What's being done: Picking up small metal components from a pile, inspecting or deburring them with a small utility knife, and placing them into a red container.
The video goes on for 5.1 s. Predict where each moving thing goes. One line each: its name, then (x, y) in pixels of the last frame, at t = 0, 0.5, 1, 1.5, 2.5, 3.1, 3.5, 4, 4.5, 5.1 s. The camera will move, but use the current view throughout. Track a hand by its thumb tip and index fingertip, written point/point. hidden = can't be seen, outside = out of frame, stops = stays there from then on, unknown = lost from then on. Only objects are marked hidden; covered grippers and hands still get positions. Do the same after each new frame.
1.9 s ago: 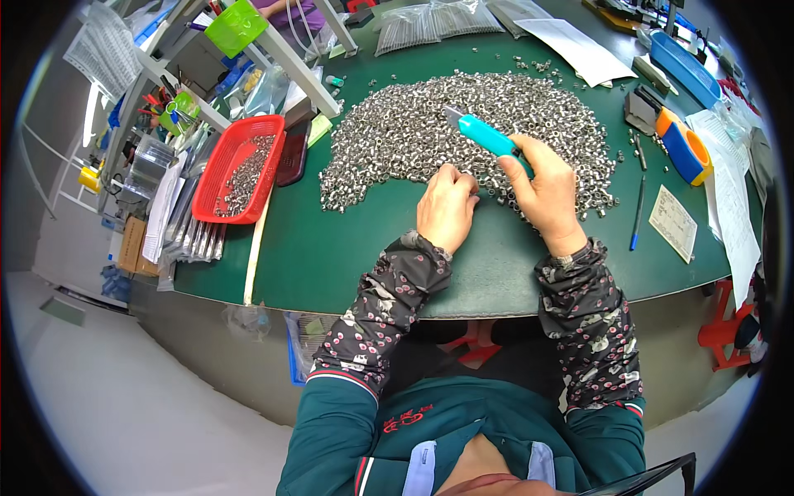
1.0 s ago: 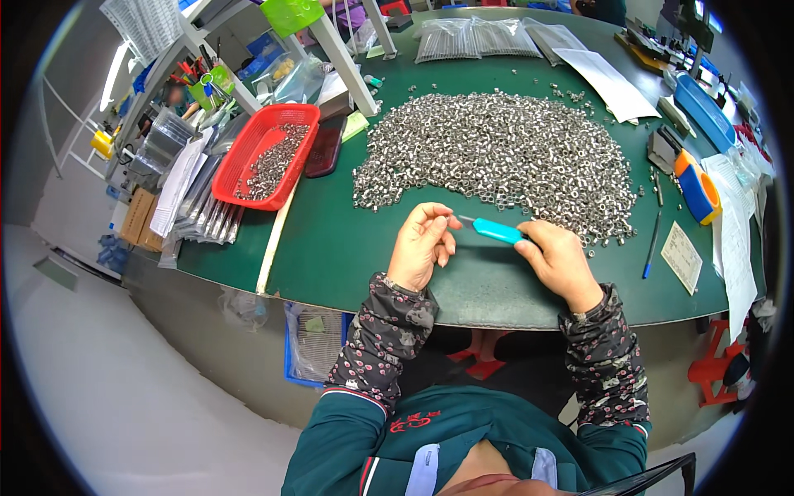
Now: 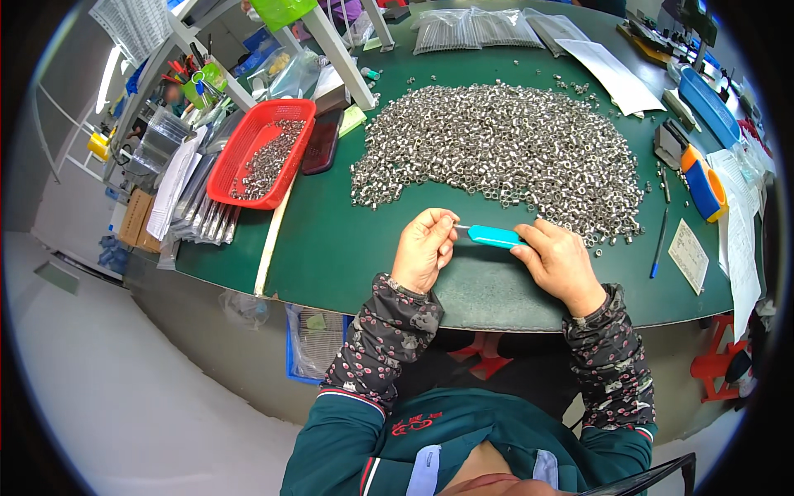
teal utility knife: (496, 237) (496, 235) (497, 237) (499, 238) (501, 232) (500, 237) (499, 234) (514, 219) (509, 239) (501, 236)
left hand: (447, 217)/(454, 219) (446, 214)/(454, 223) (446, 214)/(454, 226) (451, 218)/(455, 236) (448, 218)/(453, 214) stops
right hand: (514, 251)/(521, 236) (516, 251)/(524, 233) (517, 253)/(523, 232) (523, 253)/(528, 230) (521, 251)/(525, 229) (518, 254)/(520, 234) (521, 250)/(522, 224) (531, 240)/(535, 212) (529, 254)/(536, 233) (522, 253)/(530, 233)

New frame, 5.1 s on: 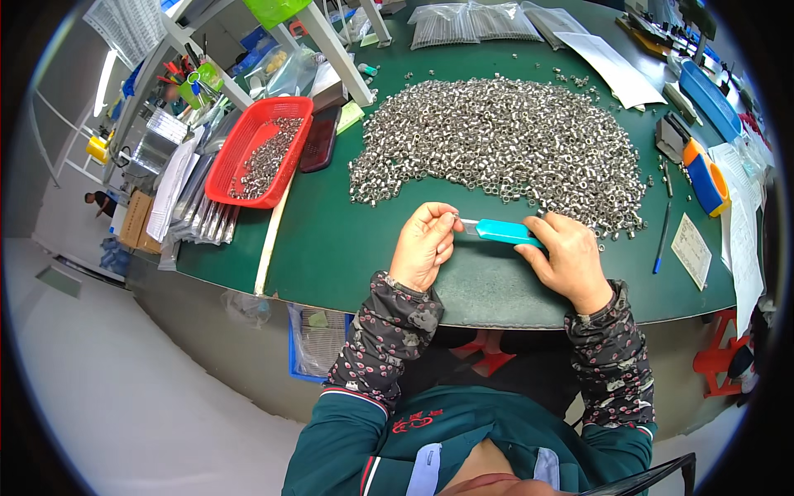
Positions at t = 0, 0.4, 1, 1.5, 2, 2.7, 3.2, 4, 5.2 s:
teal utility knife: (502, 232) (503, 234) (502, 229) (501, 233) (568, 173) (541, 186) (511, 223) (507, 227) (504, 231)
small metal ring component: hidden hidden hidden hidden hidden (522, 210) (464, 214) stops
left hand: (449, 215)/(454, 210) (455, 217)/(457, 215) (445, 214)/(453, 218) (450, 215)/(456, 215) (467, 211)/(469, 210) (528, 214)/(522, 209) (456, 215)/(463, 208) stops
right hand: (523, 249)/(532, 228) (521, 252)/(530, 234) (523, 246)/(531, 224) (521, 251)/(529, 229) (572, 195)/(587, 179) (553, 208)/(568, 189) (529, 240)/(539, 219) (525, 245)/(535, 226) (523, 247)/(530, 228)

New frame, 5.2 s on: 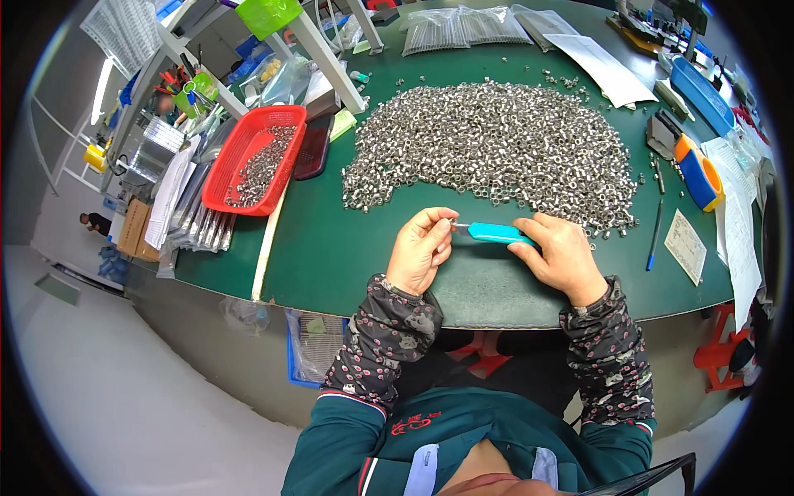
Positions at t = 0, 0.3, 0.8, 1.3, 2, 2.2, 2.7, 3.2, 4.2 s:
left hand: (445, 220)/(453, 214) (444, 222)/(453, 219) (442, 217)/(452, 220) (444, 218)/(452, 225) (445, 217)/(451, 236) (451, 221)/(453, 243) (440, 219)/(449, 223) (444, 222)/(446, 213) (442, 223)/(450, 220)
right hand: (514, 249)/(520, 230) (514, 249)/(520, 230) (515, 247)/(522, 227) (516, 248)/(522, 227) (517, 247)/(521, 220) (521, 244)/(522, 214) (528, 236)/(527, 206) (515, 248)/(521, 227) (515, 247)/(516, 222)

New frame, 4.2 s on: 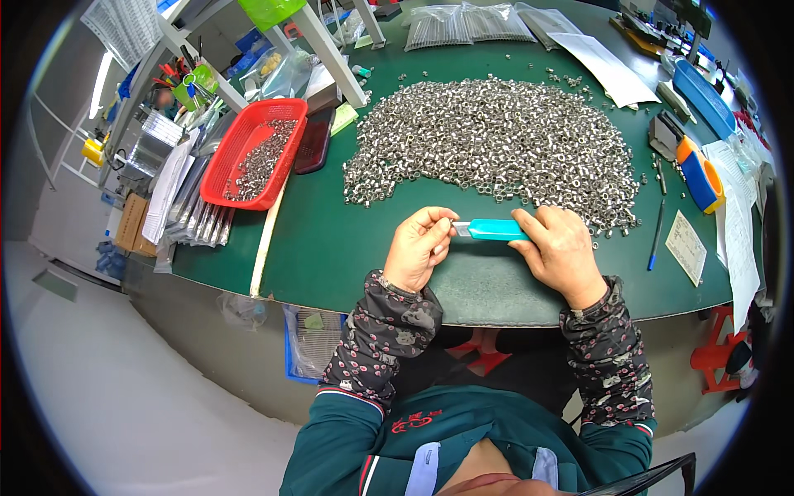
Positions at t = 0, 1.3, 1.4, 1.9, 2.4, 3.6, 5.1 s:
teal utility knife: (495, 229) (504, 235) (501, 235) (500, 229) (496, 228) (495, 230) (584, 219)
left hand: (444, 220)/(452, 217) (433, 209)/(445, 207) (433, 210)/(445, 206) (436, 212)/(445, 210) (445, 217)/(450, 211) (446, 218)/(446, 215) (506, 265)/(503, 266)
right hand: (517, 245)/(519, 219) (523, 250)/(533, 232) (522, 248)/(532, 230) (518, 243)/(531, 224) (515, 243)/(529, 230) (513, 244)/(527, 232) (572, 255)/(602, 209)

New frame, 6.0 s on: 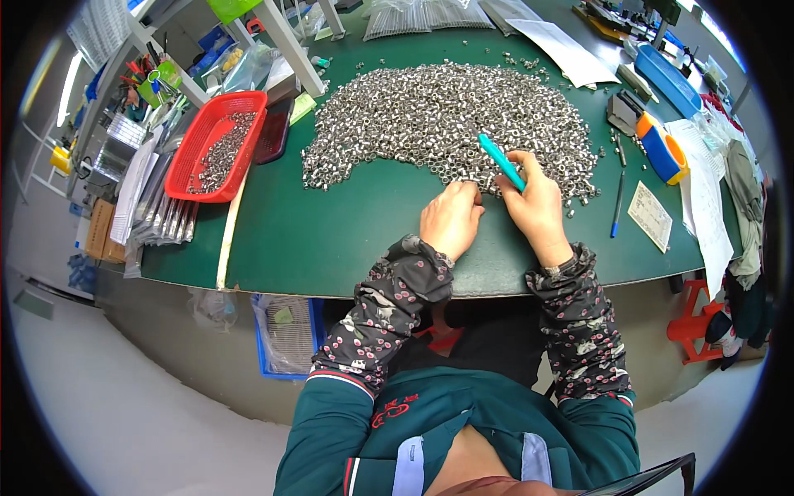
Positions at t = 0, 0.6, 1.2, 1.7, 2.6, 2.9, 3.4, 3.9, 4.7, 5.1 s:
teal utility knife: (502, 162) (451, 163) (430, 202) stops
small metal ring component: hidden (383, 187) (385, 190) (386, 194) (387, 199) (386, 201) (388, 210) (392, 211) (388, 190) (388, 197)
left hand: (480, 210)/(472, 200) (376, 187)/(380, 178) (374, 189)/(384, 184) (378, 189)/(386, 190) (379, 188)/(386, 198) (380, 186)/(386, 202) (383, 193)/(381, 211) (388, 198)/(391, 213) (385, 192)/(388, 185) (385, 194)/(390, 191)
right hand: (500, 179)/(511, 159) (465, 186)/(472, 162) (454, 218)/(449, 195) (454, 220)/(449, 196) (457, 220)/(449, 190) (459, 220)/(450, 191) (464, 219)/(451, 189) (472, 203)/(454, 181) (458, 216)/(454, 193) (459, 217)/(452, 192)

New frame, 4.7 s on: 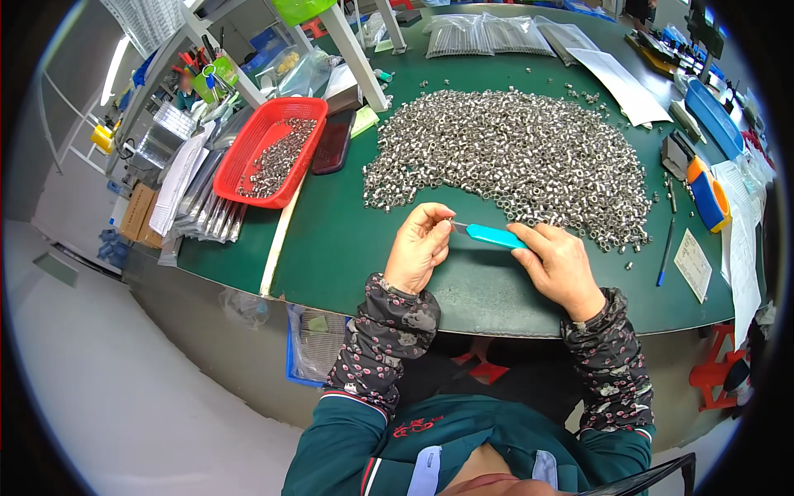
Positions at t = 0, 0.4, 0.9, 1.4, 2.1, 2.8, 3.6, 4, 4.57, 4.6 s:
left hand: (447, 221)/(451, 215) (447, 223)/(452, 220) (443, 222)/(451, 221) (424, 211)/(438, 214) (439, 217)/(450, 208) stops
right hand: (517, 253)/(515, 230) (517, 254)/(514, 228) (520, 249)/(517, 217) (533, 246)/(533, 221) (523, 250)/(529, 228) (515, 259)/(517, 242) (515, 257)/(518, 233) (516, 253)/(522, 232) (513, 259)/(517, 241) (513, 258)/(517, 241)

